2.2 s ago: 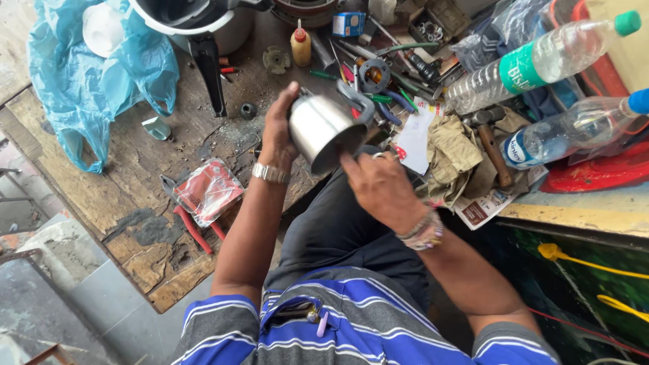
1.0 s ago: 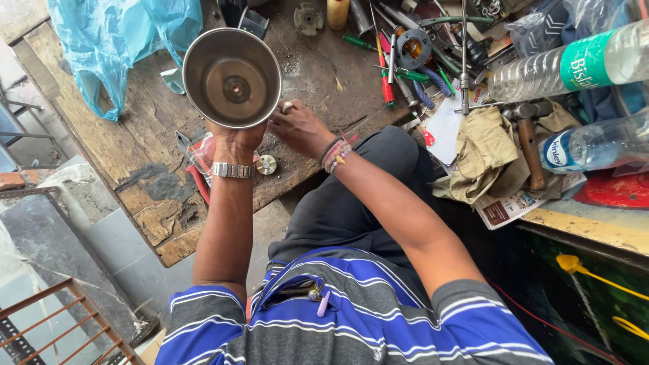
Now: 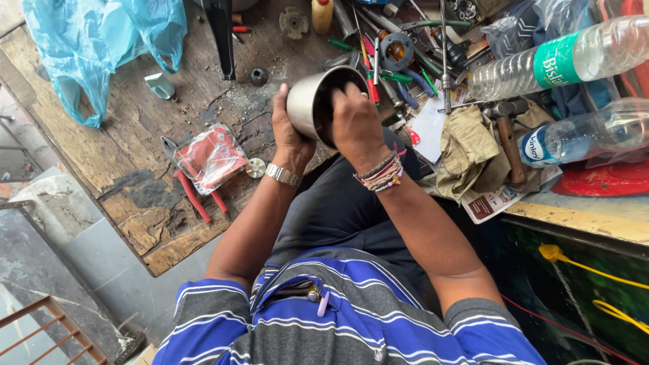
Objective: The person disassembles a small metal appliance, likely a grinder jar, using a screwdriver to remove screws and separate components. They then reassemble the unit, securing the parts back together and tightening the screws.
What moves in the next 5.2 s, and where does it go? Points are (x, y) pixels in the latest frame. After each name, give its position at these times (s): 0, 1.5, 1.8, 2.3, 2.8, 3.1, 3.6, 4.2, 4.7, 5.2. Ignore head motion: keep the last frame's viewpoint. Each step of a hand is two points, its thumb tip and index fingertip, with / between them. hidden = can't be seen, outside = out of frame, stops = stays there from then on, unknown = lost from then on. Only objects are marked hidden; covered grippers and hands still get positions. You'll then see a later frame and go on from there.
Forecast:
steel grinder jar with black handle: (324, 105) (328, 109) (316, 113) (310, 114) (308, 111) (307, 111) (325, 87) (312, 103) stops
metal blade with shaft: hidden hidden hidden hidden hidden hidden hidden (248, 93) (253, 84) (273, 56)
yellow oil bottle with red cap: (322, 14) (322, 14) (322, 14) (322, 14) (322, 14) (322, 14) (322, 14) (322, 14) (320, 7) outside
left hand: (281, 87)/(302, 86) (344, 121)/(331, 110) (308, 102)/(315, 93) (319, 101)/(329, 83) (333, 109)/(334, 78) (303, 84)/(326, 75) (292, 107)/(300, 88) (245, 99)/(246, 83) (246, 90)/(250, 78) (269, 66)/(269, 49)
right hand: (338, 106)/(337, 102) (376, 94)/(351, 82) (358, 96)/(354, 74) (338, 99)/(342, 66) (317, 141)/(338, 47) (302, 133)/(344, 55) (340, 97)/(409, 38) (313, 123)/(339, 65) (313, 13)/outside outside

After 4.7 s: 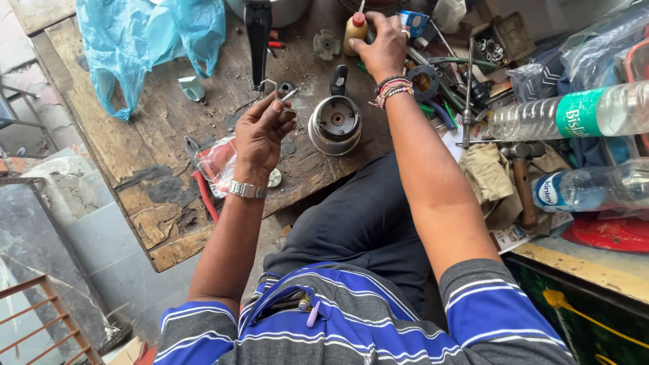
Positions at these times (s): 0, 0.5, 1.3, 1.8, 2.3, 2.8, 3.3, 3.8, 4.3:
steel grinder jar with black handle: (335, 124) (335, 124) (335, 124) (335, 124) (335, 124) (319, 120) (344, 117) (327, 120) (317, 131)
metal blade with shaft: (281, 98) (305, 75) (324, 78) (323, 76) (312, 61) (302, 65) (342, 110) (339, 115) hidden
yellow oil bottle with red cap: (355, 34) (402, 25) (373, 62) (380, 64) (370, 87) stops
left hand: (274, 104)/(279, 93) (300, 84)/(302, 69) (320, 83)/(322, 67) (316, 80)/(319, 68) (311, 66)/(308, 57) (299, 66)/(300, 54) (339, 125)/(335, 107) (337, 132)/(335, 119) (295, 114)/(313, 109)
right hand: (347, 38)/(366, 2) (403, 34)/(419, 1) (378, 73)/(375, 49) (392, 73)/(388, 48) (362, 97)/(383, 68) (345, 114)/(366, 86) (375, 111)/(351, 105) (372, 112)/(348, 111) (355, 116)/(345, 101)

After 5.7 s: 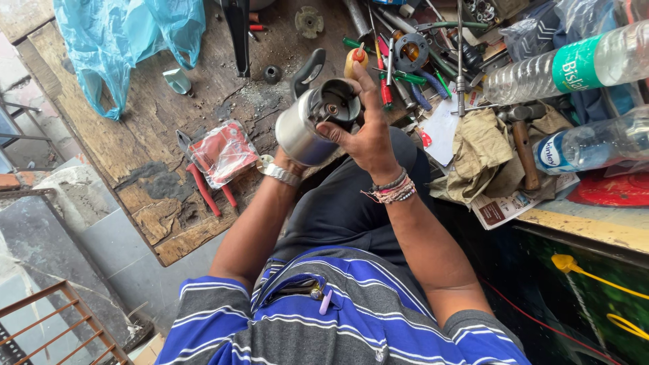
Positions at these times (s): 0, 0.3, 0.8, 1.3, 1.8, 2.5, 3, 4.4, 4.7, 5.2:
steel grinder jar with black handle: (314, 124) (304, 117) (306, 105) stops
small crumpled teal cup: (176, 80) (176, 80) (176, 80) (176, 80) (176, 80) (234, 93) (453, 212) hidden hidden hidden
small round coupler: (265, 162) (265, 162) (265, 162) (265, 162) (265, 162) (265, 162) (265, 162) (270, 162) (278, 143) (269, 135)
red packet in clear plastic: (223, 153) (223, 153) (223, 153) (230, 151) (238, 157) (219, 152) stops
left hand: (328, 107)/(338, 98) (288, 93)/(301, 93) (285, 104)/(288, 100) (202, 104)/(200, 100) (244, 131)/(236, 121) (246, 97)/(222, 75) (317, 177)/(318, 146) (277, 169)/(270, 148) (263, 143)/(275, 133) (252, 133)/(267, 129)
right hand: (321, 133)/(356, 67) (328, 128)/(335, 86) (354, 123)/(358, 105) (360, 117)/(359, 107) (356, 117)/(355, 110) (347, 135)/(348, 124) (451, 212)/(459, 201) (392, 189)/(394, 184) (436, 219)/(440, 213) (331, 159)/(329, 130)

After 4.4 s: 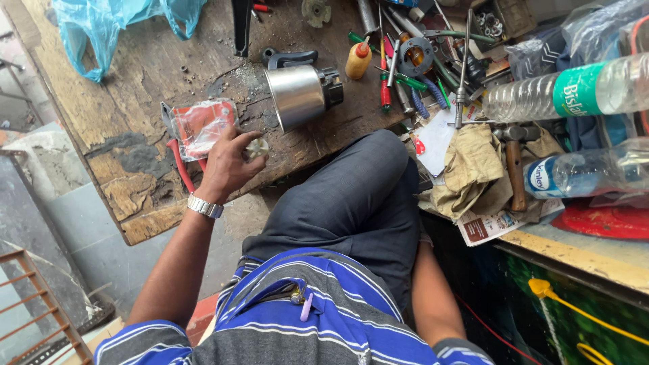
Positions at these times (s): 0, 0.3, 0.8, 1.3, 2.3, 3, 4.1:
steel grinder jar with black handle: (301, 95) (301, 95) (301, 95) (276, 74) (275, 64) stops
yellow oil bottle with red cap: (358, 61) (358, 61) (358, 61) (358, 61) (358, 61) (358, 61) (336, 69)
small round coupler: (258, 148) (269, 129) (261, 119) (261, 126) (337, 92) (340, 99) (337, 94)
small red glue tube: hidden hidden hidden hidden hidden (400, 27) (352, 50)
left hand: (264, 156)/(260, 134) (253, 127)/(268, 119) (243, 115)/(260, 113) (248, 123)/(256, 114) (340, 105)/(339, 80) (348, 113)/(338, 84) (348, 106)/(334, 90)
right hand: (380, 194)/(383, 190) (420, 230)/(424, 225) (322, 153)/(323, 121) (307, 94)/(286, 58) (387, 26)/(387, 27) outside (360, 68)/(350, 50)

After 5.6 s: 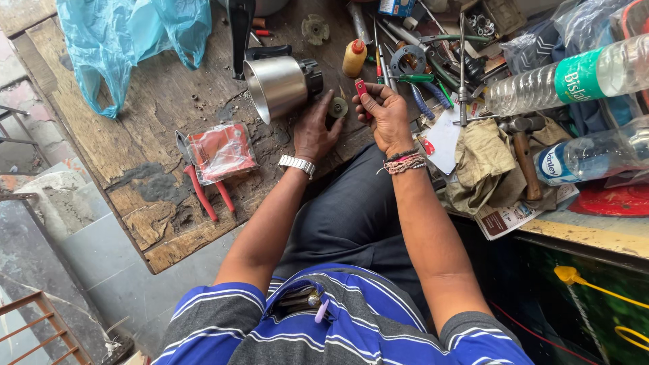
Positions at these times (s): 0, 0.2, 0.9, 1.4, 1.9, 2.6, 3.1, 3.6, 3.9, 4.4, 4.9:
small red glue tube: (361, 88) (360, 91) (349, 105) (348, 107) (350, 109) (353, 107) (350, 105) (349, 109) stops
left hand: (344, 118)/(333, 86) (344, 119)/(330, 88) (344, 119)/(327, 82) (343, 118)/(328, 87) (345, 121)/(332, 91) (347, 122)/(331, 103) stops
right hand: (363, 95)/(361, 88) (360, 96)/(359, 90) (353, 104)/(351, 98) (352, 108)/(351, 103) (350, 108)/(351, 103) (357, 107)/(356, 103) (353, 105)/(353, 102) (352, 110)/(354, 106) stops

